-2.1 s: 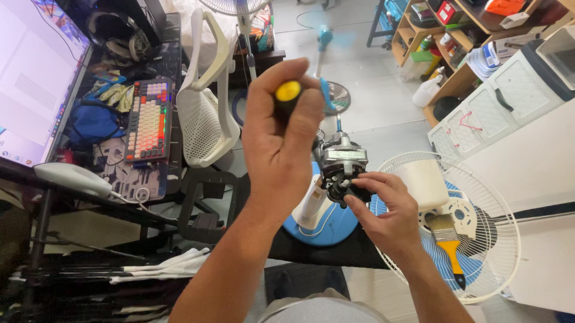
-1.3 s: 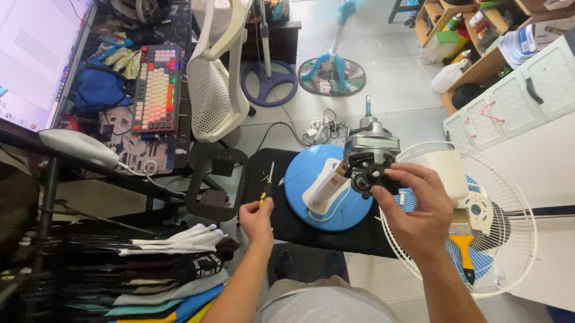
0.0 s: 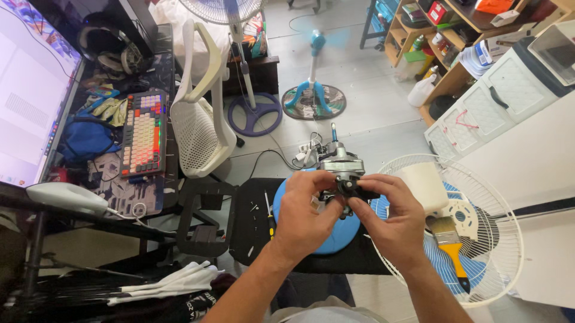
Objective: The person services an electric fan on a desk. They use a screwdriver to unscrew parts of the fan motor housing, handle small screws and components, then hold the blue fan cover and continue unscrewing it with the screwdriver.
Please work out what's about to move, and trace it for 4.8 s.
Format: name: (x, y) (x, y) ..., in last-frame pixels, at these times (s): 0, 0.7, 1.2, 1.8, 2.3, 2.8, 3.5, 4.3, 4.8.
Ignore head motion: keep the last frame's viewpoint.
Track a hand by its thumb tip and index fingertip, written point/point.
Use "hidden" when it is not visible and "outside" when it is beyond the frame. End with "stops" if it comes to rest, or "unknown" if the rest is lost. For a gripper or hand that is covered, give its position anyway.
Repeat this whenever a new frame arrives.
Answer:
black plastic gearbox cover: (351, 187) (364, 189) (364, 194) (359, 198) (368, 210) (378, 227) (386, 228) (398, 230) (398, 230)
metal fan motor: (341, 165) (330, 168) (324, 168) (317, 169) (311, 169) (307, 169) (306, 170) (300, 173) (297, 172)
left hand: (344, 197)/(335, 175) (317, 191)/(315, 175) (312, 197)/(312, 185) (304, 197)/(300, 188) (298, 197)/(294, 194) (297, 196)/(287, 196) (295, 196)/(288, 197) (293, 205)/(286, 196) (292, 198)/(287, 183)
right hand: (353, 203)/(360, 183) (361, 203)/(371, 182) (360, 208)/(368, 188) (354, 211)/(359, 191) (362, 218)/(370, 206) (368, 227)/(375, 219) (349, 224)/(362, 203) (293, 229)/(318, 194) (291, 228)/(298, 206)

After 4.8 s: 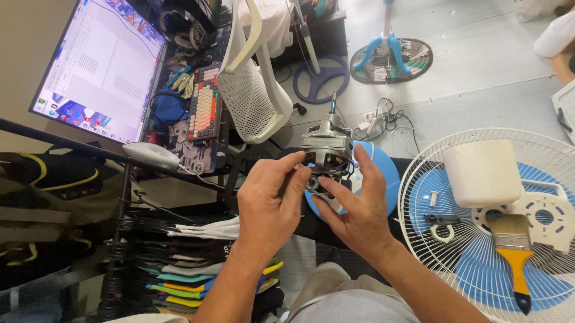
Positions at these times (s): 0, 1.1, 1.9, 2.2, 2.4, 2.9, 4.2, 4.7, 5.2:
metal fan motor: (327, 144) (357, 147) (365, 154) (365, 154) (365, 154) (357, 150) (344, 145) (345, 145) (350, 143)
left hand: (305, 170)/(300, 155) (318, 179)/(312, 167) (320, 187)/(314, 176) (324, 193)/(317, 180) (320, 189)/(314, 179) (323, 203)/(327, 189) (323, 200)/(335, 176) (324, 192)/(333, 180) (326, 186)/(336, 184)
right hand: (317, 200)/(323, 179) (345, 203)/(359, 182) (349, 210)/(355, 196) (348, 213)/(355, 198) (350, 211)/(352, 199) (341, 209)/(356, 187) (337, 202)/(341, 184) (339, 203)/(342, 181) (342, 203)/(365, 180)

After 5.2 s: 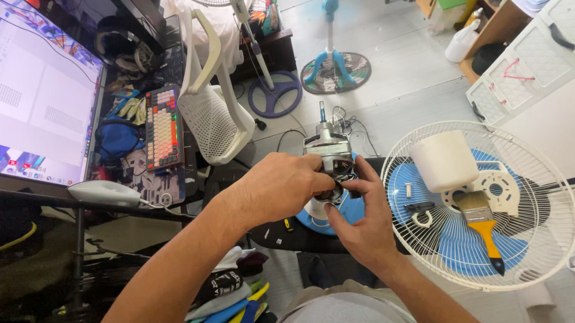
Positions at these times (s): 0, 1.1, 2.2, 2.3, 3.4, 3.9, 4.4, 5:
left hand: (312, 195)/(321, 191) (314, 184)/(311, 185) (306, 185)/(291, 182) (306, 186)/(293, 184) (315, 193)/(303, 186) (317, 193)/(305, 187) (312, 194)/(300, 188) (306, 194)/(295, 188)
right hand: (328, 210)/(346, 183) (329, 205)/(333, 183) (320, 206)/(323, 184) (319, 208)/(323, 184) (323, 207)/(331, 186) (322, 208)/(331, 187) (318, 211)/(330, 188) (313, 211)/(323, 190)

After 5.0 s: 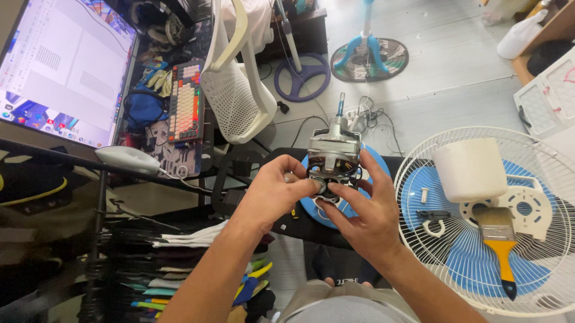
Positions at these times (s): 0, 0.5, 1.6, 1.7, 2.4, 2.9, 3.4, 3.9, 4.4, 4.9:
left hand: (316, 185)/(306, 177) (315, 190)/(303, 180) (321, 197)/(314, 184) (322, 193)/(314, 184) (311, 183)/(303, 181) (318, 190)/(322, 177) (318, 206)/(319, 191) (318, 185)/(314, 173) (303, 166)/(301, 153) (253, 218)/(247, 197)
right hand: (321, 203)/(333, 184) (319, 204)/(336, 178) (323, 205)/(327, 182) (324, 206)/(326, 182) (319, 212)/(332, 181) (326, 204)/(339, 176) (330, 202)/(348, 174) (330, 202)/(347, 175) (332, 204)/(346, 175) (395, 223)/(404, 218)

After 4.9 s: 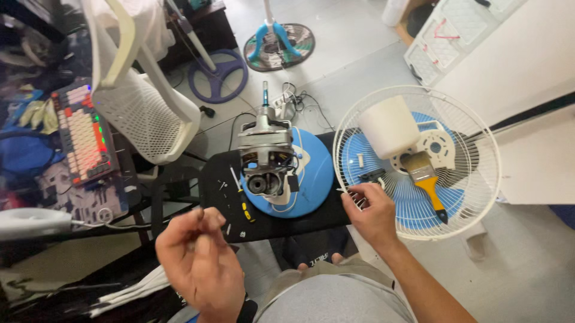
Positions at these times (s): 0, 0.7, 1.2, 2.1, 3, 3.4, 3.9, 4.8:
small gear with shaft: hidden hidden hidden hidden hidden (259, 224) (268, 220) (246, 168)
left hand: (204, 239)/(191, 218) (309, 259)/(312, 222) (340, 259)/(345, 230) (208, 222)/(203, 209) (249, 224)/(245, 221) (252, 202)/(264, 196) (262, 208)/(275, 192) (238, 167)/(235, 158)
right hand: (343, 194)/(350, 187) (357, 176)/(364, 157) (355, 153)/(358, 148) (365, 175)/(363, 158) (281, 216)/(273, 203) (290, 218)/(287, 206) (286, 231)/(288, 232) (289, 197)/(292, 179)

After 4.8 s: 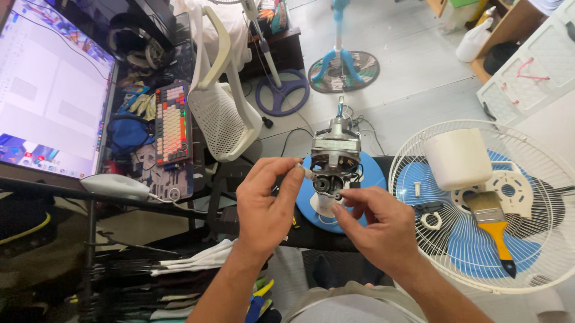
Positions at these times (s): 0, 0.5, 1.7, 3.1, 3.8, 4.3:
black plastic gearbox cover: (429, 207) (429, 207) (429, 207) (419, 209) (429, 207) (397, 209)
small gear with shaft: (306, 172) (310, 183) (319, 185) stops
left hand: (297, 172)/(296, 162) (302, 184)/(299, 173) (314, 188)/(310, 178) (386, 252)/(385, 236) (403, 247)/(403, 235) (384, 227)/(375, 205)
right hand: (338, 210)/(343, 193) (320, 209)/(325, 192) (321, 208)/(324, 192) (410, 212)/(422, 190) (426, 208)/(440, 192) (404, 227)/(426, 194)

